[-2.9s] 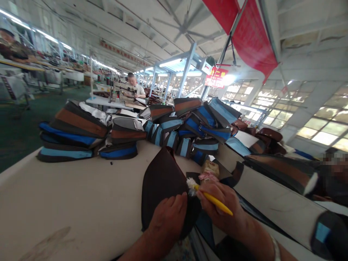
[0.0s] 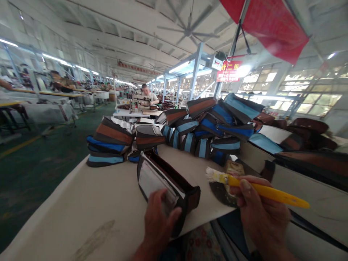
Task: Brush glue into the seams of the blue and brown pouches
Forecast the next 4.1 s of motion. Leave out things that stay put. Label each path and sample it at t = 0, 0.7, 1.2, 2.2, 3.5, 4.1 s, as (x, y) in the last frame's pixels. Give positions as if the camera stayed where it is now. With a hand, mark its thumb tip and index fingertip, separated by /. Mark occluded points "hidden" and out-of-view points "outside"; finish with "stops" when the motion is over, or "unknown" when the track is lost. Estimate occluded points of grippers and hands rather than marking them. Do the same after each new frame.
yellow-handled glue brush: (256, 188) (204, 193) (215, 191) (232, 178) (230, 182) (215, 192)
dark pouch with brown stripe: (166, 190) (170, 193) (171, 192) (173, 194) (176, 206) (178, 204)
left hand: (172, 202)/(163, 190) (186, 200)/(188, 203) (183, 198)/(185, 201) (186, 208)/(189, 201) (154, 194)/(148, 192) (166, 207)/(169, 194)
right hand: (243, 185)/(240, 182) (202, 191)/(198, 190) (207, 190)/(204, 189) (223, 175)/(222, 180) (227, 174)/(225, 174) (215, 184)/(215, 188)

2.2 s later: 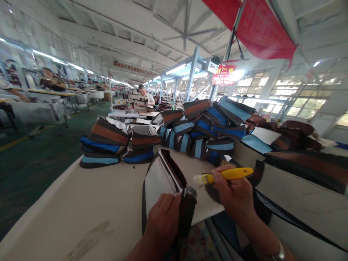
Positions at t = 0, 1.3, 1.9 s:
yellow-handled glue brush: (223, 175) (220, 178) (207, 187)
dark pouch with brown stripe: (167, 192) (170, 203) (173, 202)
left hand: (179, 204)/(183, 198) (149, 193)/(143, 190) (160, 205)/(164, 192)
right hand: (215, 172)/(214, 177) (217, 171)/(216, 171) (206, 180)/(207, 184)

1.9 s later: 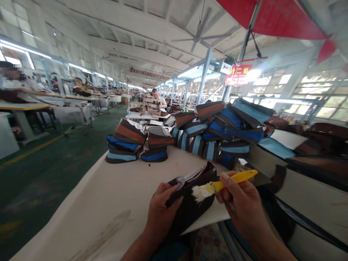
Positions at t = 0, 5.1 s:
yellow-handled glue brush: (225, 183) (276, 206)
dark pouch with brown stripe: (190, 196) (218, 96)
brown and light-blue pouch with floral lining: (159, 138) (192, 178)
left hand: (179, 197)/(182, 186) (186, 192)/(186, 196)
right hand: (224, 177)/(224, 181) (268, 200)/(268, 202)

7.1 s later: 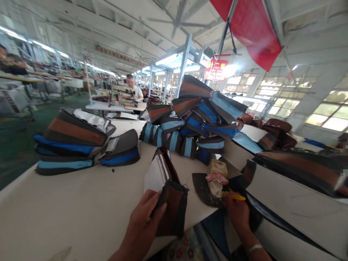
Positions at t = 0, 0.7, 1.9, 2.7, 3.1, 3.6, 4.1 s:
yellow-handled glue brush: (231, 195) (224, 210) (236, 218) (234, 216) (248, 224) (226, 221) (219, 193)
brown and light-blue pouch with floral lining: (166, 191) (170, 198) (175, 200) (175, 203) (161, 209) (165, 211) (169, 229)
left hand: (165, 205)/(170, 201) (178, 205)/(183, 199) (193, 223)/(196, 211) (189, 223)/(192, 213) (126, 214)/(121, 208) (152, 211)/(157, 203) (156, 213)/(157, 219)
right hand: (226, 188)/(228, 194) (215, 204)/(212, 202) (224, 214)/(221, 215) (226, 211)/(224, 215) (231, 220)/(230, 213) (213, 219)/(212, 215) (200, 186)/(198, 192)

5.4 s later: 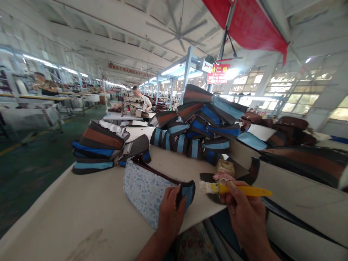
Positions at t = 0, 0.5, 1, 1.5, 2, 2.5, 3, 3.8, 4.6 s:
yellow-handled glue brush: (236, 190) (203, 185) (215, 187) (228, 191) (205, 207) (186, 205) (187, 210) (219, 184) (188, 185)
brown and light-blue pouch with floral lining: (157, 190) (161, 194) (161, 194) (161, 194) (158, 197) (155, 199) (156, 199) (175, 204) (176, 210)
left hand: (184, 197)/(182, 188) (177, 203)/(178, 203) (171, 200)/(171, 201) (173, 200)/(174, 203) (178, 209)/(180, 216) (180, 212)/(181, 220) (181, 213)/(181, 222) (151, 193)/(150, 195) (164, 209)/(167, 196)
right hand: (234, 183)/(232, 187) (200, 179)/(200, 183) (205, 185)/(204, 186) (216, 186)/(216, 183) (196, 205)/(194, 210) (183, 205)/(182, 208) (182, 210)/(181, 213) (215, 179)/(215, 180) (187, 176)/(187, 180)

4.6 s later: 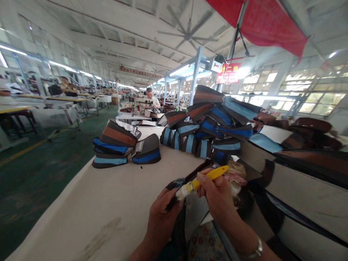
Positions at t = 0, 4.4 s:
brown and light-blue pouch with floral lining: (190, 204) (164, 127)
dark pouch with royal-blue stripe: (146, 150) (168, 181)
left hand: (179, 202)/(181, 191) (149, 175)/(147, 180)

